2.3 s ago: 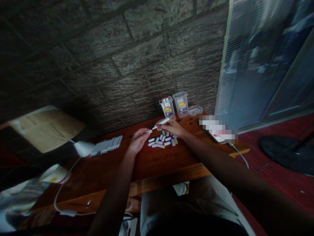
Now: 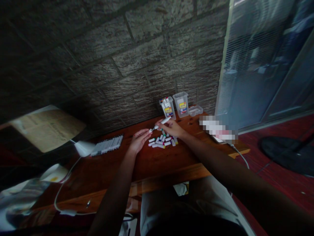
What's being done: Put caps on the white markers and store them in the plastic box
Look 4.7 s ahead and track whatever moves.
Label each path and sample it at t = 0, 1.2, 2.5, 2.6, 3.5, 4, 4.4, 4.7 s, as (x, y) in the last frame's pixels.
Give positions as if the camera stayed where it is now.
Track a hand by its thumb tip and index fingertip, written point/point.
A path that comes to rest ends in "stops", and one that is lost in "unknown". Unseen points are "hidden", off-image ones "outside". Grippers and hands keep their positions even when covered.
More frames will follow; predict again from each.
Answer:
white marker: (165, 121) (162, 124) (167, 120) (170, 117) (167, 120) (169, 117) stops
white marker cap: (150, 130) (150, 131) (149, 131) (149, 131) (149, 131) (148, 130) (144, 134) (150, 132)
left hand: (149, 133)/(148, 130) (149, 134)/(148, 130) (148, 133)/(146, 130) (148, 133)/(146, 130) (148, 133)/(146, 130) (147, 131)/(146, 129) (144, 128)/(146, 129) (149, 132)/(148, 130)
right hand: (157, 124)/(156, 126) (156, 127)/(154, 128) (160, 122)/(159, 122) (163, 119)/(162, 119) (161, 122)/(159, 123) (161, 118)/(160, 121) (163, 114)/(164, 123) (162, 116)/(165, 125)

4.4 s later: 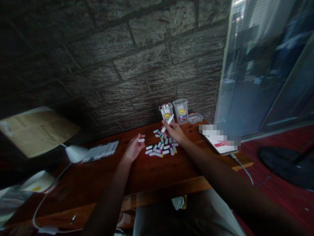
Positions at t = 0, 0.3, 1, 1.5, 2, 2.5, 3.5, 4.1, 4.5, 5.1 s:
white marker: (167, 123) (167, 123) (167, 124) (166, 125) (165, 124) (162, 128) (163, 131) (165, 128) (169, 124) (171, 122)
white marker cap: (141, 140) (148, 138) (147, 137) (148, 136) (148, 137) (149, 138) (151, 137) (154, 136) (157, 133) (148, 130)
left hand: (141, 134)/(144, 136) (147, 138)/(146, 137) (145, 137)/(146, 135) (146, 138)/(145, 135) (148, 141)/(148, 136) (149, 142)/(148, 137) (148, 141)/(149, 135) (145, 136)/(147, 136) (141, 134)/(143, 136) (146, 138)/(146, 136)
right hand: (162, 121)/(162, 129) (161, 122)/(164, 131) (159, 125)/(161, 131) (159, 129)/(158, 127) (159, 127)/(159, 130) (156, 133)/(154, 133) (154, 136)/(152, 135) (156, 133)/(155, 132) (159, 125)/(161, 129) (161, 123)/(162, 127)

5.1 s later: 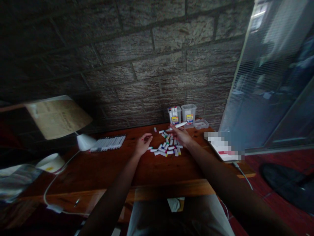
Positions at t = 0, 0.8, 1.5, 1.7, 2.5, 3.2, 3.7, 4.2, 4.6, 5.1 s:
white marker: (179, 125) (179, 124) (172, 129) (171, 129) (168, 132) (170, 130) (172, 128) (176, 125) (175, 126) (180, 121)
white marker cap: (155, 130) (151, 127) (154, 138) (156, 139) (156, 139) (158, 137) (161, 136) (169, 133) (168, 133) hidden
left hand: (152, 137)/(152, 135) (153, 128)/(153, 126) (157, 140)/(156, 136) (159, 141)/(158, 138) (159, 142)/(157, 139) (159, 141)/(158, 137) (154, 137)/(156, 136) (144, 133)/(144, 134) (144, 132)/(151, 131) (143, 132)/(148, 133)
right hand: (169, 125)/(169, 128) (171, 123)/(170, 128) (163, 132)/(162, 133) (163, 133)/(162, 134) (160, 138)/(159, 136) (162, 136)/(160, 133) (164, 132)/(164, 134) (169, 130)/(169, 129) (168, 130)/(168, 129) (176, 126)/(175, 124)

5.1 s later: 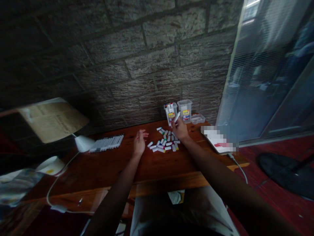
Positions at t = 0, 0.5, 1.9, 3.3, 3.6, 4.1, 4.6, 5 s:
white marker: (177, 117) (177, 119) (164, 123) (167, 121) stops
right hand: (172, 122)/(171, 120) (175, 124)/(176, 125) (165, 127)/(164, 128) (168, 119)/(165, 125) stops

